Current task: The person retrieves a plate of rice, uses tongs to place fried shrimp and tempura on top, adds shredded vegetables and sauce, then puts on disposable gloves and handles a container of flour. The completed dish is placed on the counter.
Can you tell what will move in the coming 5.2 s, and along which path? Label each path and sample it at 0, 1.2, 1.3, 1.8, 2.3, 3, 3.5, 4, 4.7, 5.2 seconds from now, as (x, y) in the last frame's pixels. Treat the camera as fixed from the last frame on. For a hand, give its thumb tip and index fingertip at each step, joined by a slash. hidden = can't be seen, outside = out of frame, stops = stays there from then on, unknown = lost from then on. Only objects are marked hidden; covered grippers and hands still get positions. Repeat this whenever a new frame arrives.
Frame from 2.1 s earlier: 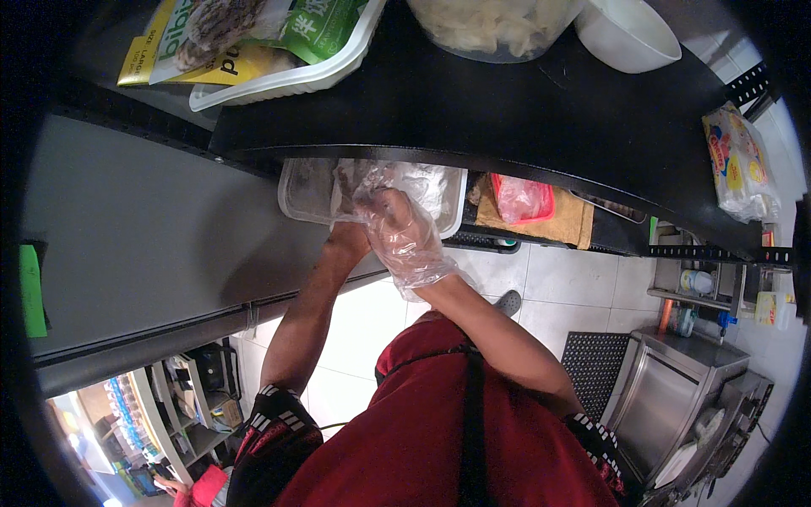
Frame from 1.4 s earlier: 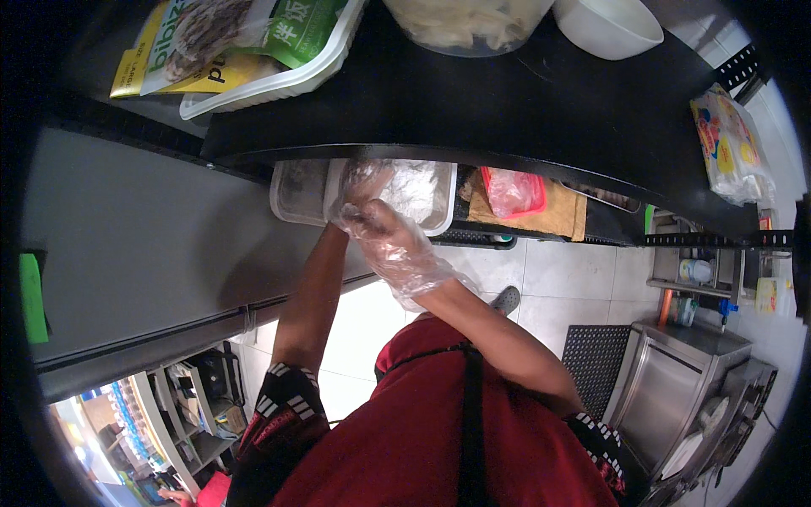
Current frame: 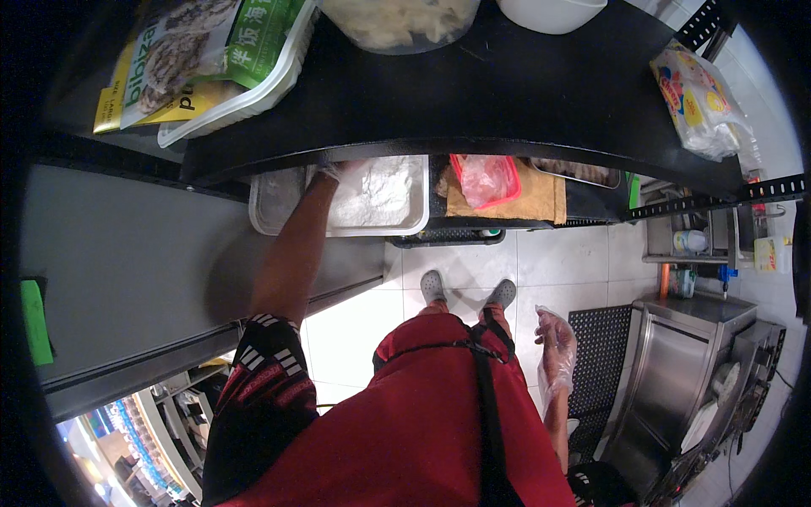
right hand: (545, 317)/(540, 314) (545, 322)/(537, 321) (544, 322)/(536, 322) (543, 328)/(534, 327) (547, 323)/(539, 321) (537, 324)/(529, 323) (552, 344)/(543, 340) (597, 434)/(592, 427) (582, 490)/(576, 483) (644, 457)/(649, 450)

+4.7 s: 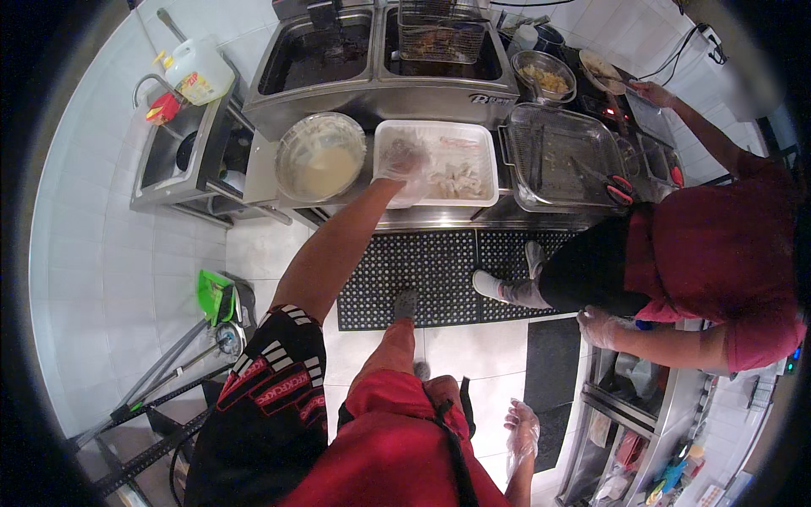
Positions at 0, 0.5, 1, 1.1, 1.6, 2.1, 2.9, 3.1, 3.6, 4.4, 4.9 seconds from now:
stainless steel sliding cabinet door: (412, 218) (412, 218) (412, 218) (412, 218) (412, 218) (412, 218) (412, 218) (384, 197) (477, 184) (493, 198) (485, 199)
left hand: (421, 155)/(417, 148) (287, 308)/(300, 269) outside/(183, 501) outside/(185, 506) outside (237, 481)/(231, 478) (333, 237)/(336, 235) (351, 203)/(335, 192) (377, 225)/(384, 211) (363, 195)/(357, 186) (365, 196)/(352, 188)
right hand: (522, 403)/(513, 402) (439, 391)/(437, 370) (210, 506)/outside outside outside (211, 460)/(212, 457) (465, 267)/(458, 267) (406, 217)/(401, 208) (436, 160)/(434, 151) (466, 160)/(463, 152) (460, 158)/(452, 155)

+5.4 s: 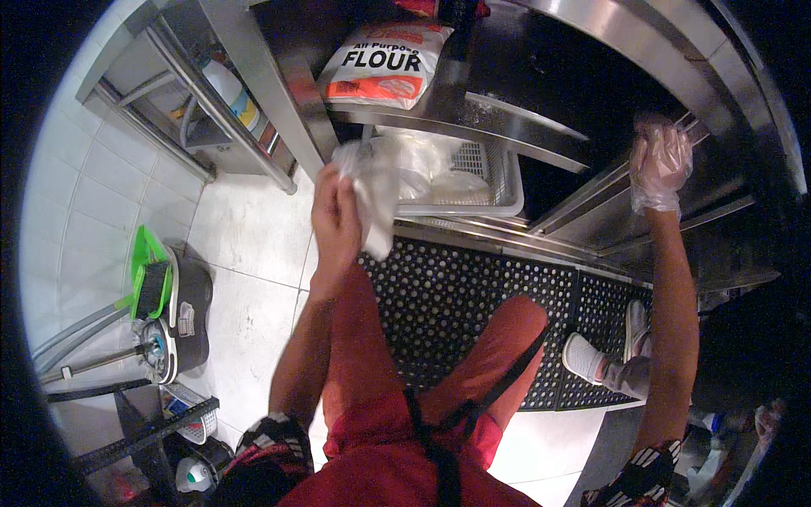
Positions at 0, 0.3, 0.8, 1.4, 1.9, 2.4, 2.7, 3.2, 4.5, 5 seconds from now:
small clear bag of white powder: (373, 203) (423, 282) (445, 182) (348, 353) hidden hidden hidden hidden hidden hidden
white plastic basket: (450, 174) (450, 174) (439, 145) hidden hidden hidden hidden hidden hidden hidden
stainless steel sliding cabinet door: (627, 222) (624, 220) (609, 195) (529, 147) (538, 131) (538, 131) (538, 131) hidden hidden hidden
left hand: (344, 180)/(353, 178) (391, 236)/(403, 238) (406, 150)/(413, 155) (320, 328)/(335, 322) unknown
right hand: (639, 136)/(649, 121) (642, 135)/(647, 125) (624, 125)/(619, 120) (380, 95)/(377, 86) unknown

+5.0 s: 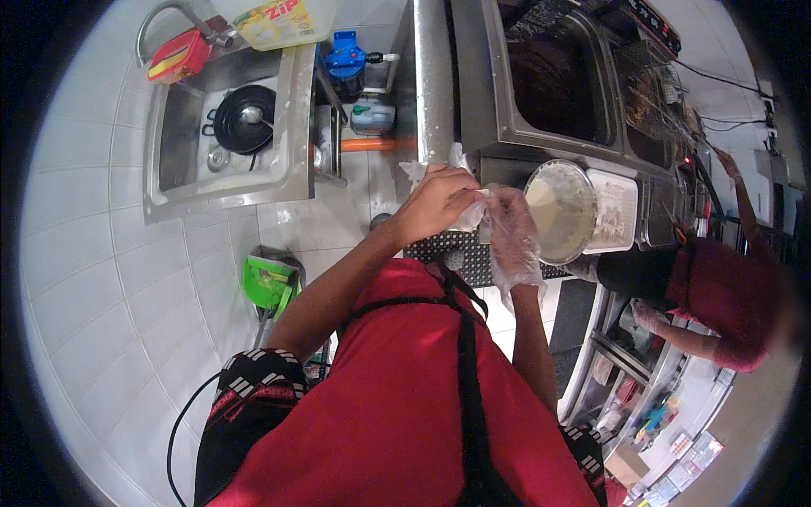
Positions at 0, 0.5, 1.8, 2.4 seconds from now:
small clear bag of white powder: (466, 212) (516, 272) (532, 228) (549, 236)
left hand: (474, 199)/(477, 189) (556, 230)/(554, 229) (559, 181)/(555, 178) (582, 193)/(579, 196)
right hand: (490, 199)/(493, 198) (569, 224)/(569, 224) (587, 243)/(582, 237) (570, 243)/(563, 227)

